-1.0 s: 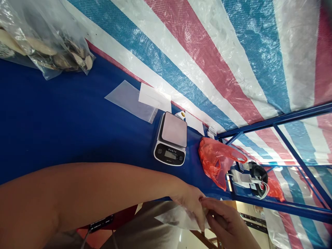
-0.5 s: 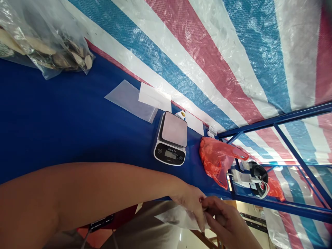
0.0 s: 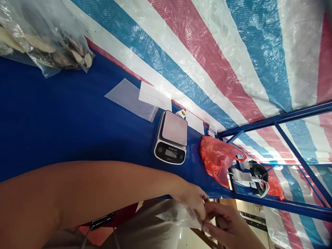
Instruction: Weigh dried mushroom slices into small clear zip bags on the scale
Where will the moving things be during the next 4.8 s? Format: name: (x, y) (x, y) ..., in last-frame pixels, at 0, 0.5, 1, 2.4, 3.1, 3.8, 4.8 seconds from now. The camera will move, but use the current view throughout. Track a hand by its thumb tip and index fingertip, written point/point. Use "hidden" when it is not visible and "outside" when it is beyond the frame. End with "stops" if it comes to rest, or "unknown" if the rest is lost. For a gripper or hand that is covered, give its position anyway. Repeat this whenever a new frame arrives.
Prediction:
small clear zip bag: (181, 216) (191, 220) (226, 218) (180, 130) stops
dried mushroom slice: (222, 223) (232, 226) hidden (202, 156) (198, 152) (199, 147) (192, 138)
left hand: (201, 232)/(210, 213) (206, 232)/(215, 221) (223, 238)/(221, 222) (153, 106)/(150, 108) (161, 94)/(160, 104) (164, 100)/(160, 108) (172, 120)/(171, 119)
right hand: (201, 222)/(198, 219) (212, 219)/(206, 222) (251, 212)/(248, 203) (206, 140)/(205, 140) (198, 156)/(200, 147) (202, 147)/(198, 144) (197, 137)/(197, 138)

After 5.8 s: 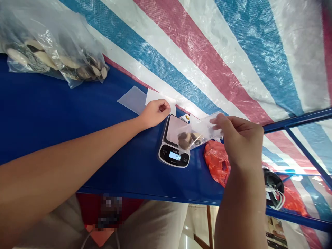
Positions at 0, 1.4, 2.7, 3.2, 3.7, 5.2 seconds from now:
small clear zip bag: (196, 134) (187, 134) stops
dried mushroom slice: hidden hidden hidden hidden (229, 160) (203, 138)
left hand: (171, 111)/(169, 113) (167, 106)/(165, 104) (166, 102)/(166, 105) (167, 104)/(166, 107) stops
right hand: (220, 114)/(214, 122) (204, 148)/(207, 160) (216, 157)/(216, 159) (213, 142)/(215, 141) (221, 155)/(221, 156) (205, 137)/(210, 139)

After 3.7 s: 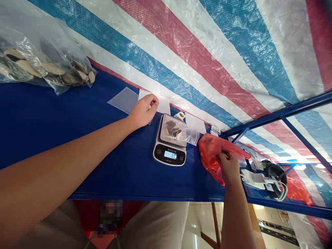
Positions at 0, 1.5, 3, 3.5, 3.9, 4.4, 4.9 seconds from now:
dried mushroom slice: (226, 155) (198, 135) (194, 141) (184, 133) hidden hidden hidden
left hand: (158, 103)/(157, 106) (158, 106)/(158, 108) (170, 124)/(168, 122) (170, 125)/(169, 123) (158, 100)/(155, 104) (159, 100)/(142, 103) (157, 105)/(142, 107)
right hand: (218, 150)/(219, 151) (199, 133)/(205, 135) (197, 138)/(197, 138) (191, 133)/(191, 131) (207, 130)/(207, 133) (205, 127)/(216, 139) (202, 123)/(208, 136)

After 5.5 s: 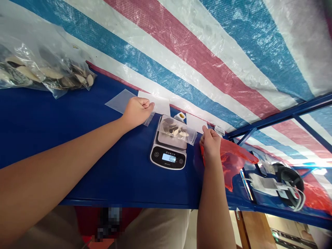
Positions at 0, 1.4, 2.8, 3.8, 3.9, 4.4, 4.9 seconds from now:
right hand: (202, 124)/(209, 137) (210, 123)/(203, 136) stops

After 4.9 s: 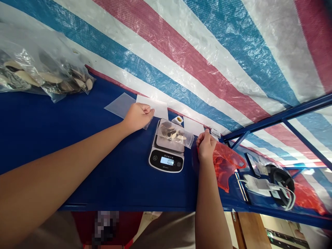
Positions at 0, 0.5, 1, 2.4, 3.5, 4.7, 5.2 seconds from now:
right hand: (207, 128)/(200, 140) (207, 128)/(199, 140) (206, 128)/(198, 141) (205, 128)/(197, 141) (205, 128)/(196, 139) (208, 129)/(198, 142) (193, 127)/(197, 125)

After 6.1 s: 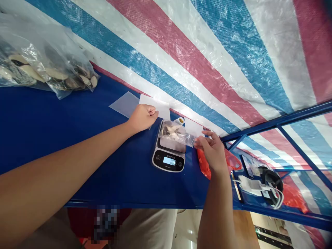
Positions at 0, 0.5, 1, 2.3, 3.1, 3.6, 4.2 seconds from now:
small clear zip bag: (178, 133) (178, 133) (178, 133) (178, 133) (178, 133) (178, 133) (198, 139)
left hand: (159, 114)/(145, 114) (158, 113)/(151, 113) (160, 106)/(143, 110) (156, 109)/(144, 113) stops
right hand: (201, 135)/(204, 132) (202, 130)/(207, 142) (200, 133)/(205, 144) (201, 130)/(203, 142) (201, 132)/(198, 140) (195, 134)/(195, 137) (220, 138)/(219, 137)

